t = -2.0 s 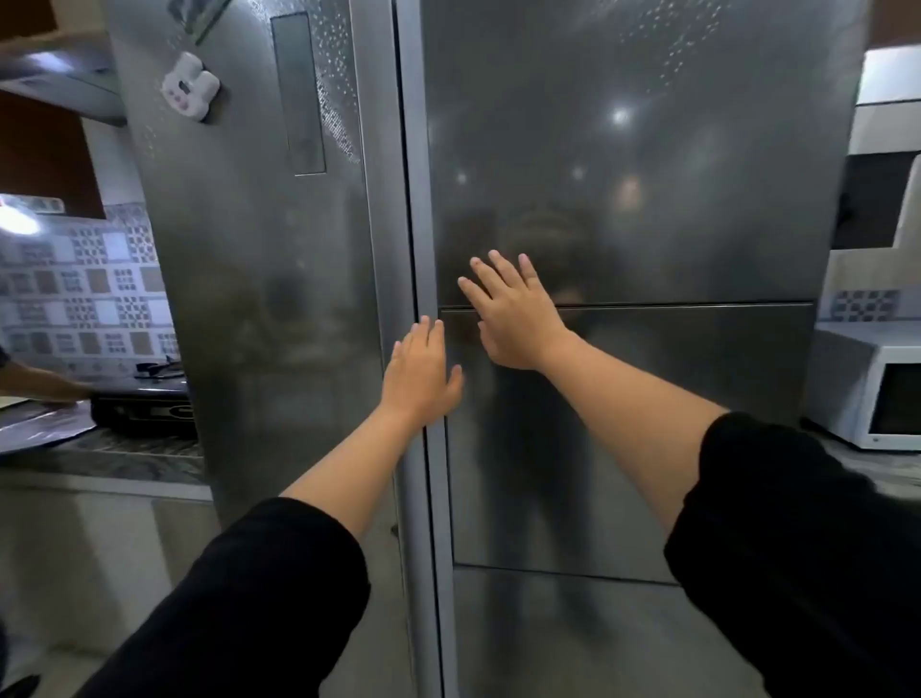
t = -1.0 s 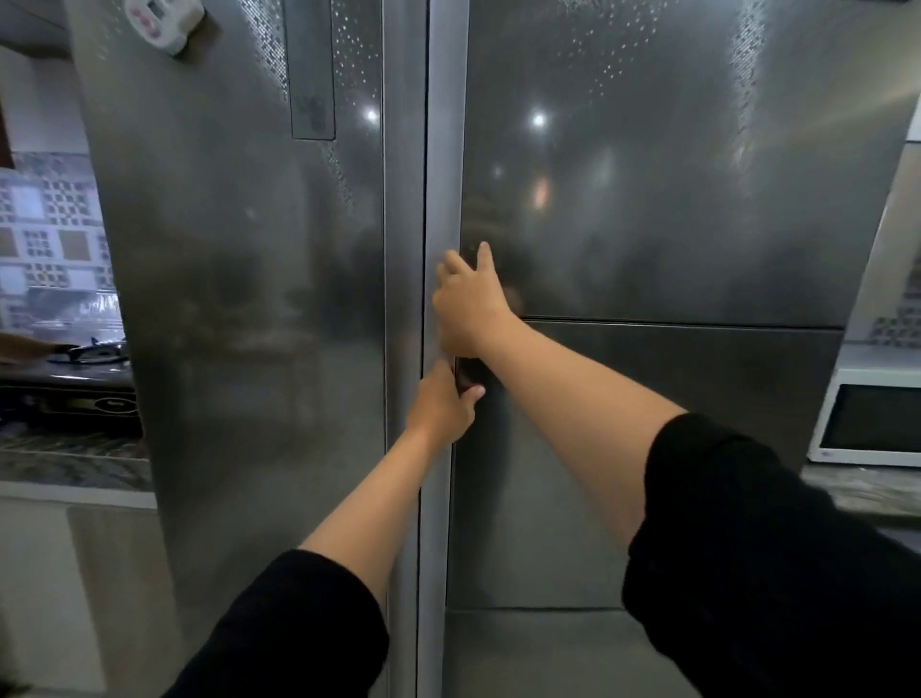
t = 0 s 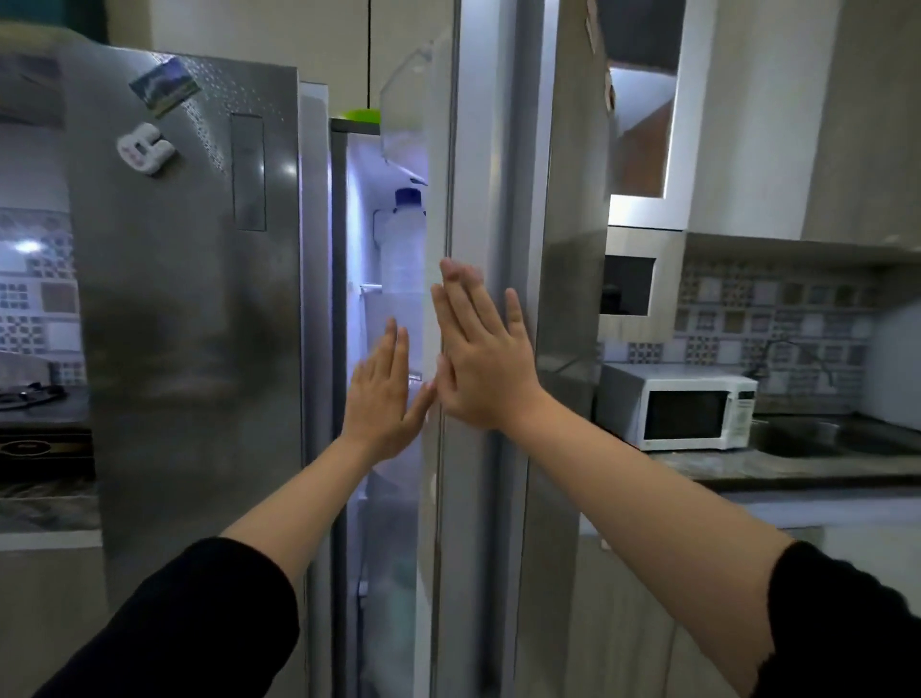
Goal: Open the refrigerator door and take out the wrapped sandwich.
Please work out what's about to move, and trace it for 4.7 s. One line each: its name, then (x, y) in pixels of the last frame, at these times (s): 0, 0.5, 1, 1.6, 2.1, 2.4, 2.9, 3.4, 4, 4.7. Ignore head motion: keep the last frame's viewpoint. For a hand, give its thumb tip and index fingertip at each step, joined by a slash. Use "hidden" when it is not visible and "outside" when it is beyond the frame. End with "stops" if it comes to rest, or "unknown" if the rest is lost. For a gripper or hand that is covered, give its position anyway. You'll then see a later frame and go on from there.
steel refrigerator door: (518, 374) (557, 393) (603, 404) (654, 418) (668, 432) (670, 466) stops
left hand: (434, 377)/(399, 326) (501, 392)/(471, 335) (546, 376)/(524, 313) (676, 398)/(677, 332) (712, 416)/(709, 348) (609, 397)/(601, 347) (439, 398)/(434, 369) (393, 396)/(387, 372) (429, 386)/(412, 362) (428, 387)/(408, 362)
right hand: (446, 357)/(444, 282) (511, 367)/(494, 305) (575, 379)/(571, 311) (718, 382)/(739, 319) (766, 389)/(794, 318) (619, 390)/(620, 324) (471, 402)/(471, 364) (430, 412)/(435, 387) (445, 381)/(462, 360) (441, 388)/(457, 366)

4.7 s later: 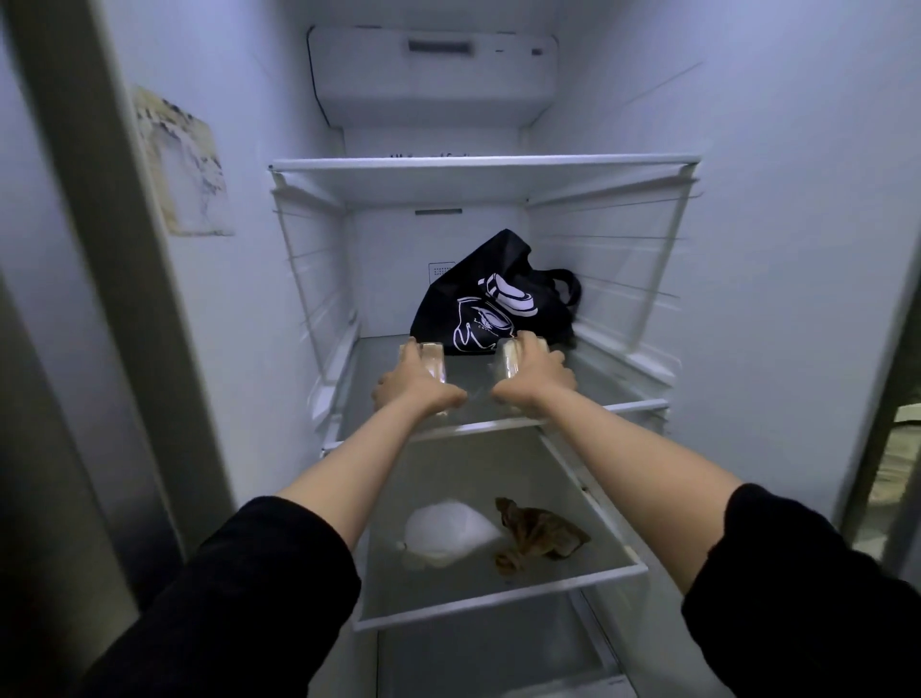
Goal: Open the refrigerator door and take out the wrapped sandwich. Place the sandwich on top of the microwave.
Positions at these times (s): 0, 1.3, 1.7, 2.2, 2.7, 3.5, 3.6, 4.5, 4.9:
triangular sandwich in clear plastic pack: (429, 368) outside hidden hidden hidden hidden hidden outside outside
triangular sandwich in clear plastic pack: (511, 363) outside hidden hidden hidden hidden hidden hidden outside
right hand: (493, 397)/(517, 342) outside unknown

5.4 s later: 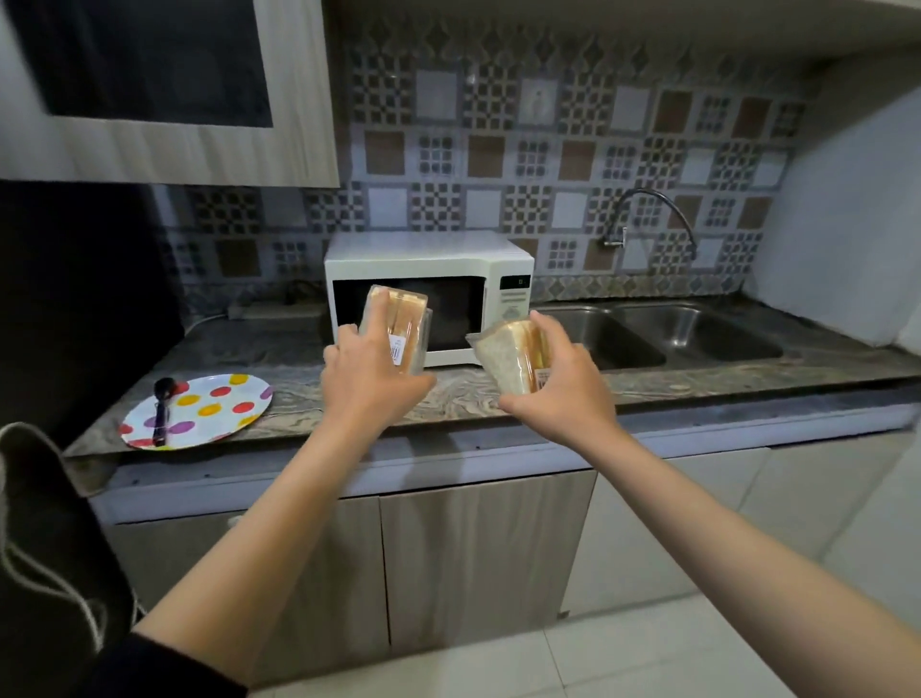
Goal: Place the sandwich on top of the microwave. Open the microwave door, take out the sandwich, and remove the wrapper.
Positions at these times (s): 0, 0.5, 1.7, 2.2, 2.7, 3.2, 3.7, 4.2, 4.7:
triangular sandwich in clear plastic pack: (400, 331) (387, 242) (393, 231) stops
triangular sandwich in clear plastic pack: (512, 355) (452, 252) (447, 236) (456, 233) stops
left hand: (431, 372)/(384, 287) (401, 259)/(374, 210) (412, 243)/(383, 208) (417, 227)/(392, 201) (370, 255)/(338, 231) (151, 317)/(64, 281) unknown
right hand: (496, 398)/(532, 310) (425, 260)/(454, 210) (429, 244)/(448, 205) (444, 225)/(461, 204) (398, 252)/(394, 224) (192, 309)/(166, 260) outside unknown

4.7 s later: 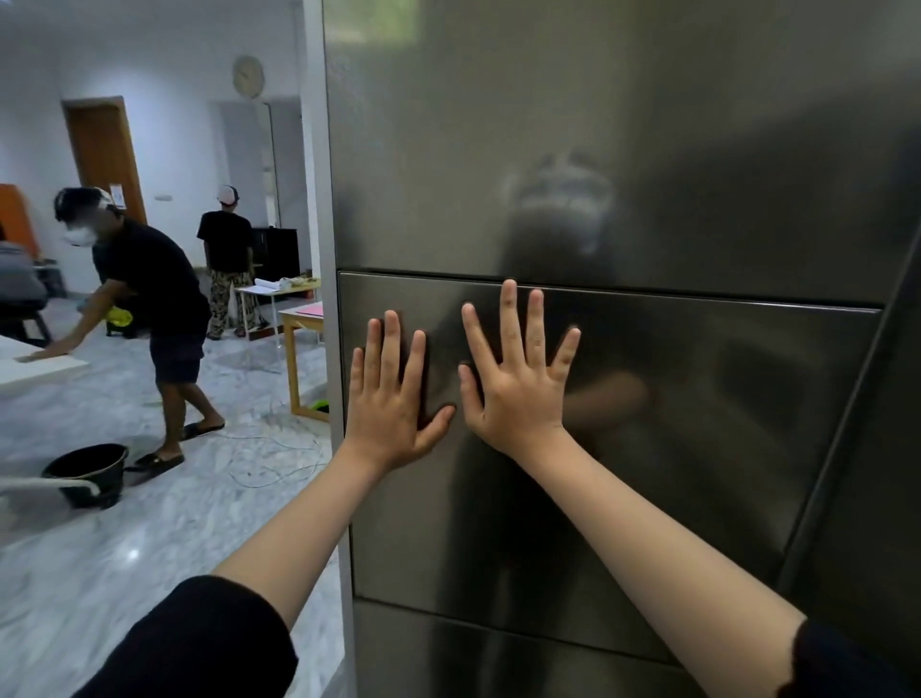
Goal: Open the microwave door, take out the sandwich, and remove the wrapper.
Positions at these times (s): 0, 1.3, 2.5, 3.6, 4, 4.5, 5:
steel refrigerator door: (590, 367) (642, 357) (693, 328) (659, 307) (659, 307) (659, 307) hidden
left hand: (452, 397)/(416, 326) (512, 345)/(497, 294) (630, 334)/(630, 293) (671, 346)/(680, 309) (675, 374)/(698, 319) (831, 625)/outside unknown
right hand: (467, 355)/(475, 299) (520, 321)/(529, 283) (634, 316)/(647, 289) (679, 332)/(689, 299) (712, 363)/(728, 309) outside unknown

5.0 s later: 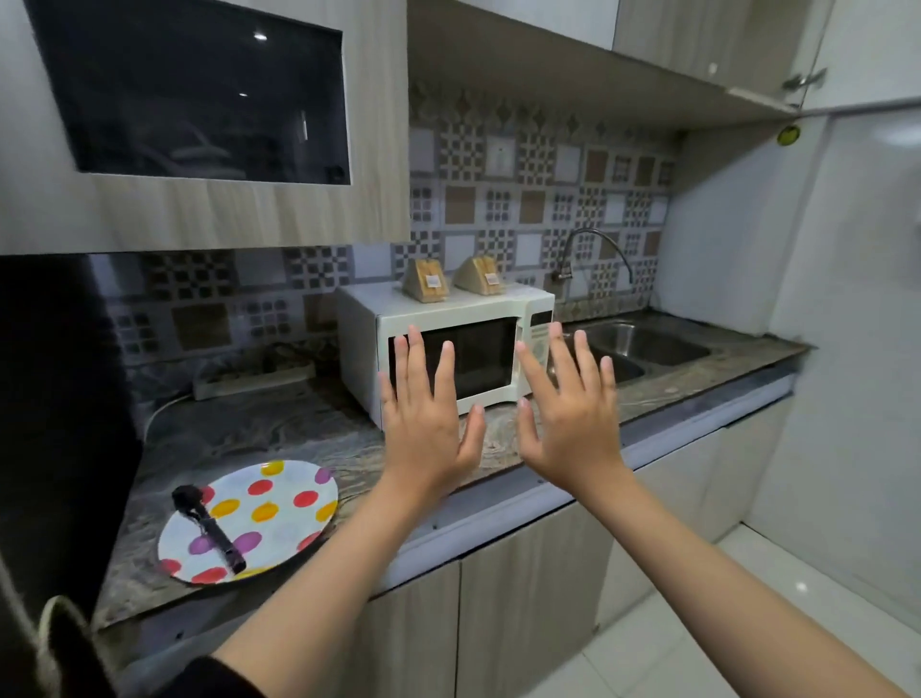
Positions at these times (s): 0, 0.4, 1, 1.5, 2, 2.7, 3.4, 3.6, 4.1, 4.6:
white microwave door with dark window: (453, 361) (453, 361) (453, 361) (453, 361) (444, 365) (442, 375) (454, 379) (459, 382) (458, 407) (409, 441)
left hand: (479, 405)/(447, 346) (513, 333)/(492, 301) (529, 329)/(515, 314) (531, 331)/(524, 337) (524, 333)/(524, 342) (538, 351)/(537, 359) (560, 332)/(521, 301) (567, 334)/(527, 304) (577, 371)/(532, 328) (518, 409)/(482, 358)
right hand: (525, 403)/(523, 343) (545, 341)/(542, 306) (537, 319)/(530, 291) (536, 308)/(524, 289) (536, 307)/(524, 290) (538, 303)/(527, 293) (545, 306)/(536, 301) (555, 308)/(544, 304) (560, 347)/(553, 346) (464, 358)/(443, 339)

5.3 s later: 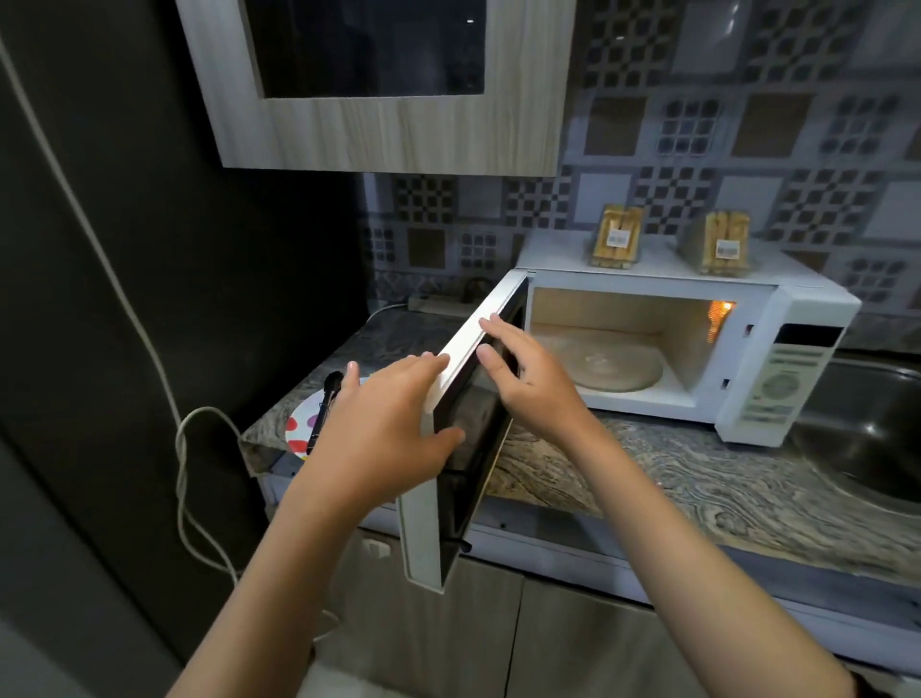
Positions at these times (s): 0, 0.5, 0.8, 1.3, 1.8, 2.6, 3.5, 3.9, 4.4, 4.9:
triangular sandwich in clear plastic pack: (721, 243) (721, 243) (721, 243) (725, 242) (759, 257) (711, 464) (705, 470) (709, 474) (728, 473) (710, 479)
white microwave door with dark window: (469, 417) (434, 403) stops
left hand: (464, 417)/(451, 336) (720, 336)/(686, 277) (760, 288)/(725, 253) (720, 255)/(707, 261) (761, 284)/(776, 266) (706, 508)/(692, 467) (706, 527)/(672, 481) stops
right hand: (477, 346)/(477, 317) (705, 314)/(704, 291) (776, 284)/(770, 266) (749, 254)/(749, 244) (786, 281)/(786, 256) (728, 510)/(730, 481) (717, 509)/(727, 516) (724, 515)/(737, 519) (762, 425)/(764, 428) (792, 394)/(767, 400)

